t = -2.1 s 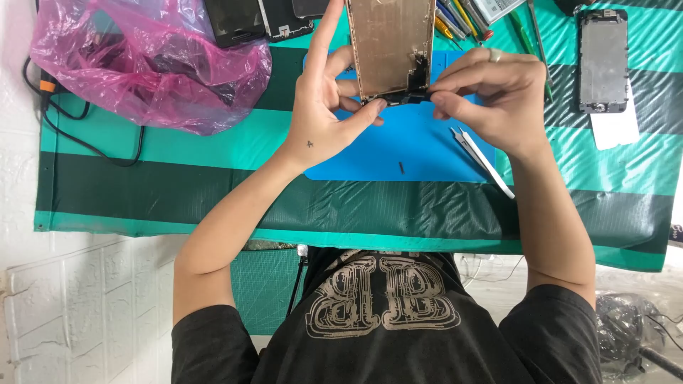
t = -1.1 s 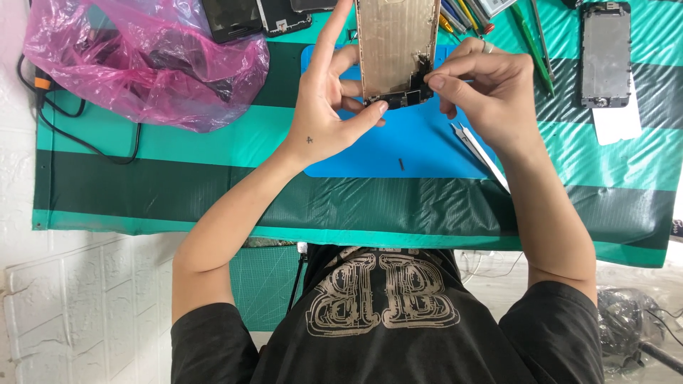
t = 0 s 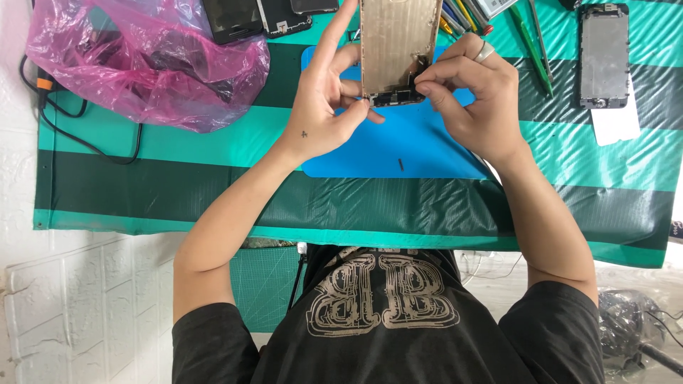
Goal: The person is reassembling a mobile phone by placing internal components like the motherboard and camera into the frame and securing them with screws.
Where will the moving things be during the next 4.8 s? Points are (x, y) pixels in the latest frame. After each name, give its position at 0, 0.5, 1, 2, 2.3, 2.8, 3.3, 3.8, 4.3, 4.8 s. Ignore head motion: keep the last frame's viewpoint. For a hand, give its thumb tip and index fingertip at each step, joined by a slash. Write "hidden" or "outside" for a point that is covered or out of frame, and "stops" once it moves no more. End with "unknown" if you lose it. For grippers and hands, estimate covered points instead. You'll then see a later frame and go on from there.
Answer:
gold phone rear housing: (398, 39) (402, 41) (402, 43) (395, 45) (396, 44) (416, 71) (331, 36) (288, 25) (305, 29) (267, 19)
black loudspeaker module: (411, 94) (418, 93) (414, 97) (408, 94) (407, 97) (463, 57) (507, 36) (509, 46) (504, 55) (444, 106)
left hand: (368, 93)/(346, 5) (365, 90)/(345, 9) (366, 95)/(348, 10) (380, 96)/(339, 10) (383, 96)/(340, 9) (393, 112)/(394, 62) (327, 67)/(320, 24) (291, 41)/outside (298, 25)/outside outside/(228, 1)
right hand: (419, 80)/(422, 80) (433, 74)/(433, 78) (421, 80)/(429, 85) (408, 98)/(418, 83) (411, 104)/(419, 90) (461, 64)/(479, 67) (502, 40)/(516, 51) (514, 43)/(508, 26) (497, 49)/(503, 39) (437, 98)/(434, 76)

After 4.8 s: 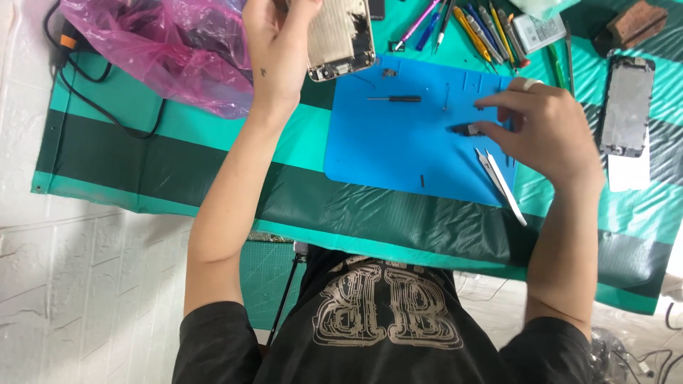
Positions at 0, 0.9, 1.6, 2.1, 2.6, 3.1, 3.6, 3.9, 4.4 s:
gold phone rear housing: (338, 23) (321, 12) (337, 7) (336, 14) (395, 33) (462, 74) (487, 79) (491, 82) (485, 84)
small silver bracket: hidden hidden hidden hidden (474, 127) (461, 138) (440, 145) stops
left hand: outside outside (323, 1)/outside (324, 3)/outside (383, 72)/outside (424, 116)/(427, 59) (436, 133)/(447, 68) (437, 135)/(449, 66) (441, 144)/(447, 69)
right hand: (478, 125)/(478, 103) (375, 58)/(382, 52) (377, 52)/(388, 46) (379, 56)/(384, 53) (495, 112)/(496, 106) (465, 143)/(466, 152) (446, 162)/(448, 160) (449, 157)/(447, 158) (443, 153)/(444, 155)

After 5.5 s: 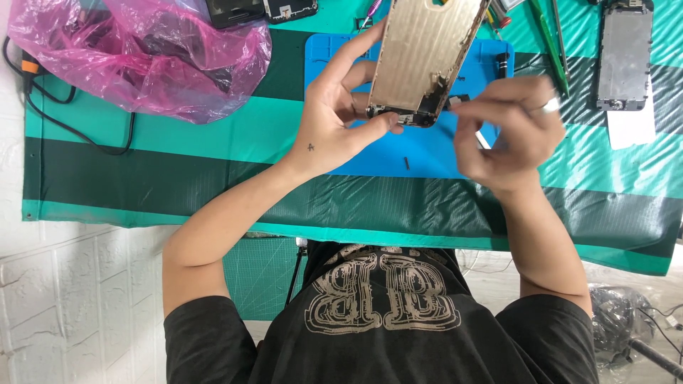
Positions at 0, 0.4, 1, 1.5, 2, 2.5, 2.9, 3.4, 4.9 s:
gold phone rear housing: (425, 49) (433, 51) (443, 56) (440, 59) (439, 59) (432, 48) (435, 38) stops
left hand: (399, 115)/(380, 27) (403, 118)/(387, 32) (409, 118)/(396, 38) (406, 115)/(392, 40) (406, 114)/(394, 36) (400, 99)/(392, 39) (401, 100)/(387, 38) (399, 101)/(390, 40) (398, 103)/(397, 44)
right hand: (472, 105)/(455, 107) (417, 123)/(433, 109) (417, 132)/(426, 105) (421, 130)/(425, 101) (416, 131)/(425, 103) (406, 121)/(418, 97) (409, 111)/(469, 87) (407, 107)/(413, 90) (413, 102)/(417, 100)

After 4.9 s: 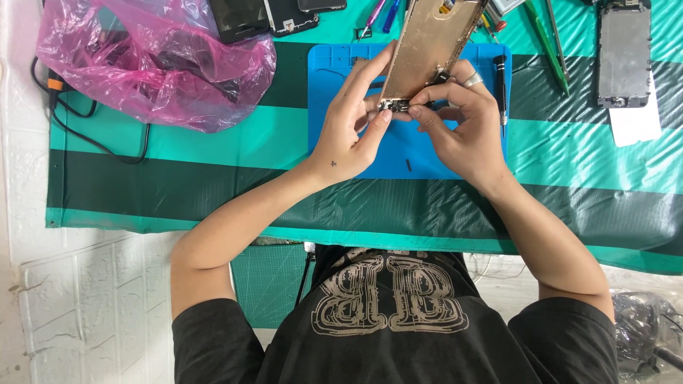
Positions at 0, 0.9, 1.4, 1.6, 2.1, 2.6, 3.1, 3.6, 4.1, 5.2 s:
gold phone rear housing: (431, 45) (426, 48) (418, 51) (419, 53) (424, 55) (429, 58) (428, 60) (431, 65) (433, 70) (445, 76)
small silver bracket: (400, 107) (398, 108) (403, 112) (402, 113) (402, 114) (403, 117) (403, 119) (406, 125) (405, 128) (410, 131)
left hand: (394, 106)/(391, 50) (396, 106)/(389, 47) (395, 106)/(376, 44) (396, 106)/(378, 47) (398, 107)/(383, 50) (398, 109)/(386, 54) (400, 111)/(389, 55) (402, 116)/(391, 59) (401, 121)/(392, 67) (405, 121)/(403, 67)
right hand: (410, 105)/(414, 102) (403, 106)/(411, 99) (416, 112)/(445, 99) (411, 117)/(447, 101) (408, 113)/(453, 96) (410, 119)/(436, 90) (407, 123)/(441, 85) (410, 125)/(424, 79) (408, 131)/(423, 98) (415, 126)/(419, 117)

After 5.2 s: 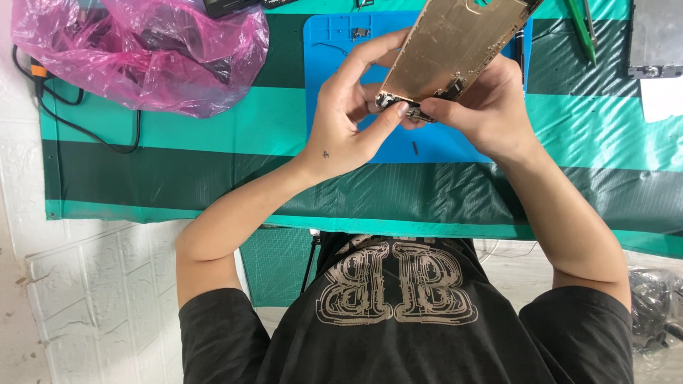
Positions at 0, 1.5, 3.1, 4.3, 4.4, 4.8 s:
gold phone rear housing: (455, 47) (419, 18) outside outside stops
small silver bracket: (414, 112) (392, 83) outside hidden hidden hidden
left hand: (409, 101)/(405, 38) (390, 70)/(375, 13) outside outside outside outside
right hand: (421, 105)/(424, 95) (403, 79)/(398, 76) (369, 9)/(370, 13) (352, 33)/(355, 26) (350, 32)/(354, 25) (353, 23)/(351, 17)

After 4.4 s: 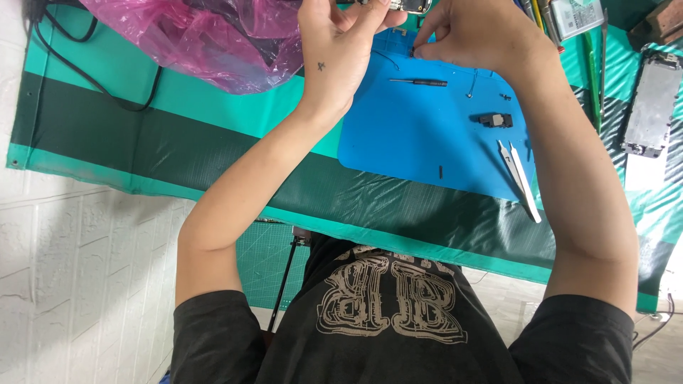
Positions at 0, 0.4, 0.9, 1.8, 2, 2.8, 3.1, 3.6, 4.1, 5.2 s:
gold phone rear housing: (403, 4) (401, 3) (400, 4) (402, 8) (405, 8) (449, 16) (488, 38) (491, 38) (491, 43) (510, 51)
small metal vibration motor: (413, 51) (415, 47) (419, 44) (418, 52) (432, 52) (555, 86) (532, 99) (521, 122) (521, 130) (551, 95)
left hand: outside outside (390, 1)/outside (389, 4)/outside (392, 2)/outside (430, 43)/outside (455, 82)/(452, 25) (456, 84)/(454, 25) (459, 86)/(457, 26) (460, 90)/(469, 53)
right hand: (411, 54)/(415, 48) (417, 47)/(414, 40) (421, 43)/(419, 35) (427, 53)/(421, 35) (441, 58)/(442, 43) (551, 98)/(555, 75) (523, 113)/(533, 84) (502, 125)/(527, 108) (500, 143)/(530, 115) (557, 97)/(551, 92)

